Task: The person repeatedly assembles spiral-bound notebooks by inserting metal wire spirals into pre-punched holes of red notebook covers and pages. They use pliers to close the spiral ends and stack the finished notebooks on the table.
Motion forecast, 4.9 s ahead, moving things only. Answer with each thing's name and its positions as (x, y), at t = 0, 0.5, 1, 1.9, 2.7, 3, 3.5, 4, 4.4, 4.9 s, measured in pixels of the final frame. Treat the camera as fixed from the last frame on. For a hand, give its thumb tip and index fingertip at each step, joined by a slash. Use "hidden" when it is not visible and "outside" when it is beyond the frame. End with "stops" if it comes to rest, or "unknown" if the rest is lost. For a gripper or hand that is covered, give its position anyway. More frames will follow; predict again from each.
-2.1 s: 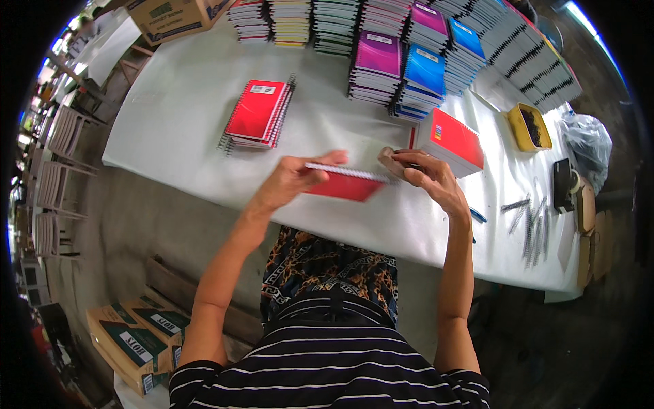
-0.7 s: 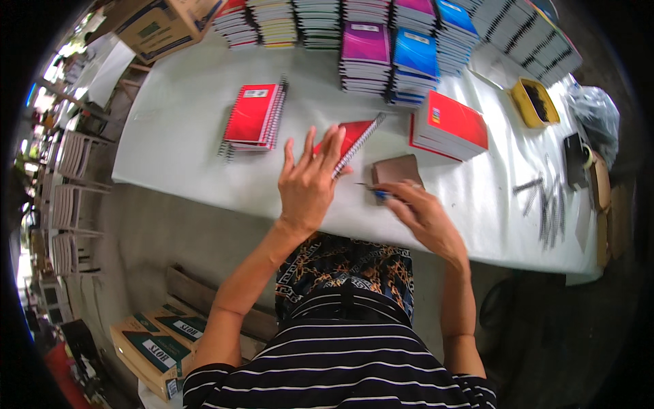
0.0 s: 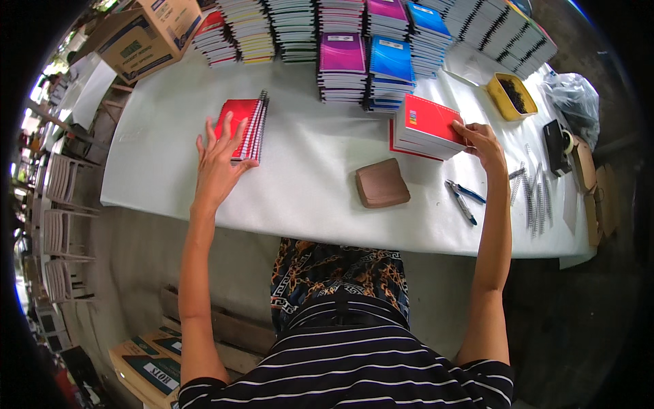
red spiral notebook: (434, 120) (400, 158) (326, 202) (335, 206) (328, 197) (327, 195) (326, 211) (322, 204) (338, 195) (334, 194)
brown rubber pad: (382, 183) (382, 183) (382, 183) (382, 183) (382, 183) (382, 183) (479, 206) (377, 202) (377, 187) (369, 181)
metal wire spiral: hidden hidden hidden (512, 187) (403, 196) (407, 200) (389, 228) (391, 218) (387, 212) (380, 211)
left hand: (260, 163)/(246, 119) (351, 190)/(302, 113) (322, 207)/(298, 150) (344, 206)/(362, 175) (351, 203)/(365, 168) (350, 202)/(364, 166) (352, 227)/(376, 201) (342, 218)/(360, 170) (348, 205)/(359, 153) (339, 200)/(347, 146)
right hand: (456, 122)/(463, 134) (427, 164)/(437, 165) (345, 210)/(350, 198) (517, 167)/(526, 169) (380, 197)/(377, 189) (379, 199)/(380, 189) (464, 217)/(468, 188) (396, 213)/(376, 197) (399, 199)/(379, 187) (382, 192)/(368, 180)

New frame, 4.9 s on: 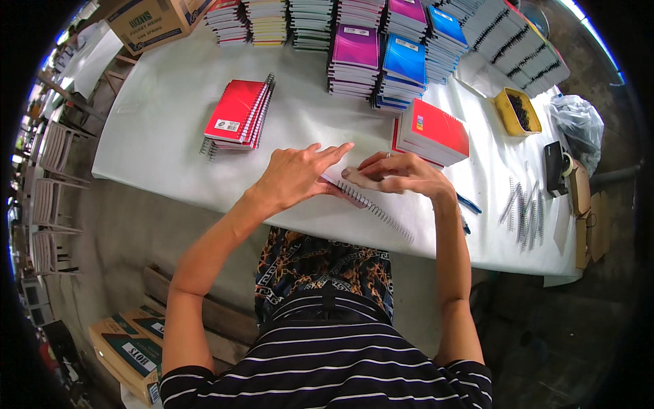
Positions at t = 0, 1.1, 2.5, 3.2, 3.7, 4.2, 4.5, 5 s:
red spiral notebook: (332, 187) (338, 185) (339, 161) (241, 84) (242, 108) (235, 107) stops
red spiral notebook: (439, 127) (439, 127) (439, 127) (439, 127) (445, 132) (407, 145) (318, 186) (318, 184)
brown rubber pad: (370, 179) (356, 167) (498, 208) stops
blue-handled pliers: (465, 210) (465, 210) (356, 212) (399, 183) stops
metal wire spiral: (376, 210) (351, 185) (354, 160) hidden hidden hidden hidden hidden
left hand: (336, 194)/(351, 140) (331, 180)/(329, 133) (334, 184)/(342, 146) (207, 81)/(211, 67) (235, 105)/(228, 77) (334, 161)/(305, 90) (315, 190)/(300, 132) (348, 195)/(362, 154)
right hand: (381, 191)/(367, 177) (369, 174)/(356, 164) (354, 209)/(347, 201) (235, 114)/(226, 96) (461, 130)/(475, 141) (427, 151)/(433, 148) (335, 190)/(343, 181) (362, 194)/(366, 172)

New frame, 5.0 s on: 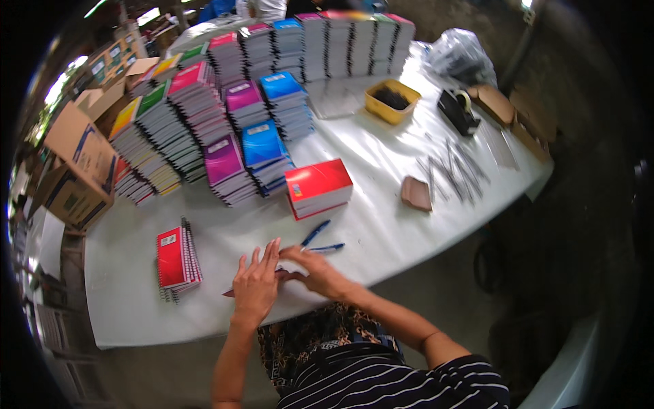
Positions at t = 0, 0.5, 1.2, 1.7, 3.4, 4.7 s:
red spiral notebook: (257, 282) (265, 279) (253, 279) (253, 281) (258, 287) (264, 298)
brown rubber pad: (416, 193) (416, 193) (416, 193) (416, 193) (416, 193) (367, 238)
metal wire spiral: hidden (435, 177) (318, 250) (324, 256) (310, 289) (313, 293)
left hand: (285, 277)/(274, 241) (284, 275)/(278, 243) (278, 271)/(278, 237) (287, 275)/(287, 244) (271, 288)/(272, 270) (277, 296)/(277, 263)
right hand: (295, 269)/(287, 252) (433, 158)/(434, 159) (295, 259)/(290, 254) (296, 267)/(296, 259) (350, 300)/(338, 285) (373, 266)/(366, 236)

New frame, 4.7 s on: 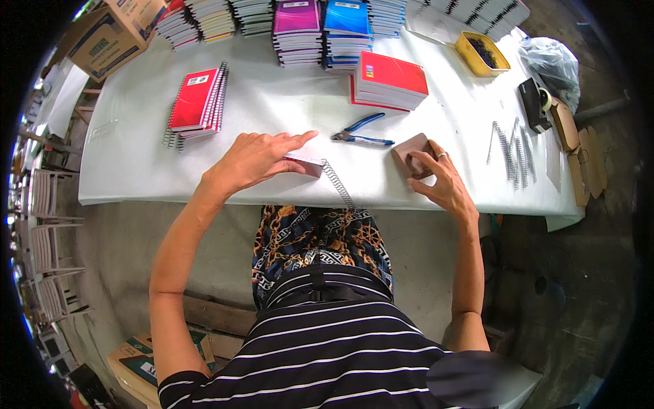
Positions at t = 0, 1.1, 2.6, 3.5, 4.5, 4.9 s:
red spiral notebook: (290, 164) (294, 152) (287, 152) (285, 148) (288, 151) (278, 138)
brown rubber pad: (415, 156) (331, 113) (321, 134) (305, 126) (286, 133) (310, 106)
metal wire spiral: (339, 186) (366, 143) (347, 155) (321, 146) (300, 149) (288, 125)
left hand: (299, 174)/(313, 137) (305, 159)/(312, 137) (292, 158)/(293, 121) (287, 151)/(256, 97) (283, 151)/(253, 103) (268, 145)/(269, 116)
right hand: (409, 187)/(414, 155) (343, 152)/(342, 140) (355, 146)/(325, 135) (337, 136)/(315, 133) (316, 141)/(293, 129) (324, 114)/(314, 99)

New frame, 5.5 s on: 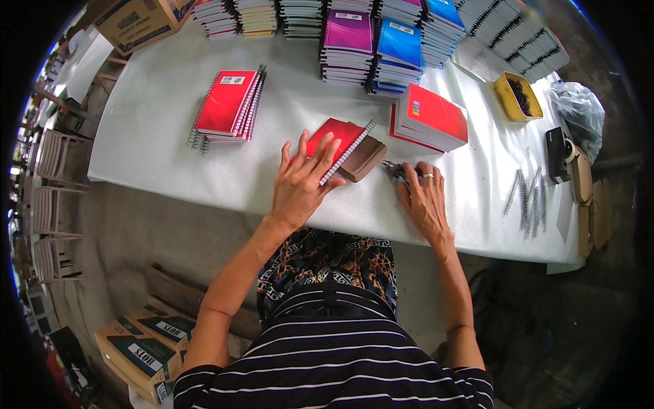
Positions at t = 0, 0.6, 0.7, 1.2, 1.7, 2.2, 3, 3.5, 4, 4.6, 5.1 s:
red spiral notebook: (333, 146) (331, 144) (329, 143) (229, 97) stops
red spiral notebook: (437, 112) (437, 112) (437, 112) (437, 112) (446, 113) (329, 190) (327, 190) (328, 190) (325, 185) (323, 185) (311, 192)
blue-handled pliers: (399, 173) (347, 192) (342, 190) (430, 184) (447, 196) stops
metal wire spiral: (347, 152) (347, 144) (344, 142) (244, 99) hidden hidden hidden hidden hidden hidden hidden
metal wire spiral: hidden hidden hidden hidden hidden hidden (516, 176) (521, 172) (400, 190) (398, 197) (381, 200)
left hand: (340, 177)/(343, 138) (328, 168)/(329, 130) (330, 166)/(328, 128) (248, 124)/(237, 82) (289, 142)/(281, 94) (323, 192)/(294, 128) (347, 193)/(365, 158) (350, 194)/(365, 156) (348, 191)/(369, 154) (360, 197)/(382, 160) (327, 198)/(344, 150)
right hand: (402, 187)/(407, 165) (345, 202)/(349, 180) (345, 203)/(346, 186) (434, 186)/(440, 171) (463, 115)/(468, 125) (344, 198)/(354, 187) (512, 179)/(517, 181) (521, 170)/(525, 170) (383, 192)/(382, 178) (381, 190)/(381, 188) (369, 168)/(368, 143)

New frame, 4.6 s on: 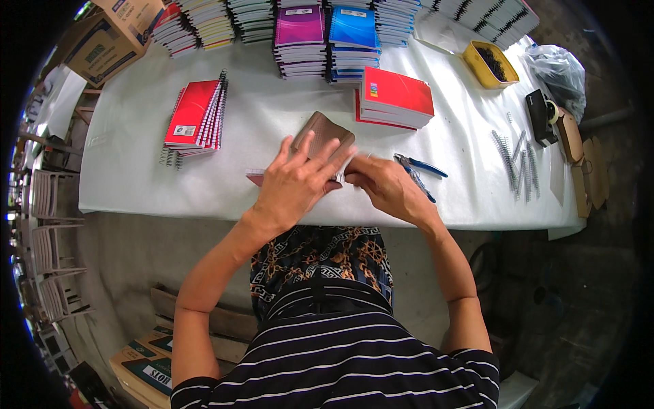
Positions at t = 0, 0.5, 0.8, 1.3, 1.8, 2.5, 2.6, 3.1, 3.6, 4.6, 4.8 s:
red spiral notebook: (291, 180) (281, 189) (291, 169) (291, 167) (289, 163) (290, 161) (289, 164) (230, 137) (306, 143) (200, 88) (184, 101)
brown rubber pad: (324, 138) (334, 138) (342, 152) (349, 146) (328, 147) (298, 141) (302, 138) (331, 130) (330, 147) stops
blue-handled pliers: (417, 172) (417, 172) (417, 172) (417, 172) (417, 172) (417, 172) (417, 172) (417, 172) (407, 168) (414, 148) (412, 160)
metal wire spiral: (370, 181) (354, 186) (353, 174) (351, 167) (335, 161) (306, 159) (305, 160) (244, 123) (322, 146) (209, 87) (187, 97)
left hand: (333, 187)/(348, 146) (301, 193)/(307, 142) (296, 177)/(304, 131) (292, 169)/(297, 129) (290, 160)/(275, 100) (284, 159)/(253, 112) (285, 160)/(247, 111) (233, 151)/(236, 120) (323, 172)/(315, 134) (212, 113)/(202, 79) (183, 116)/(178, 87)
right hand: (352, 177)/(352, 174) (339, 156)/(335, 132) (360, 152)/(339, 148) (353, 151)/(332, 149) (337, 138)/(324, 137) (313, 131)/(299, 137) (307, 129)/(296, 135) (327, 150)/(330, 127) (408, 183)/(414, 161) (415, 154)/(417, 144) (408, 153)/(416, 128)

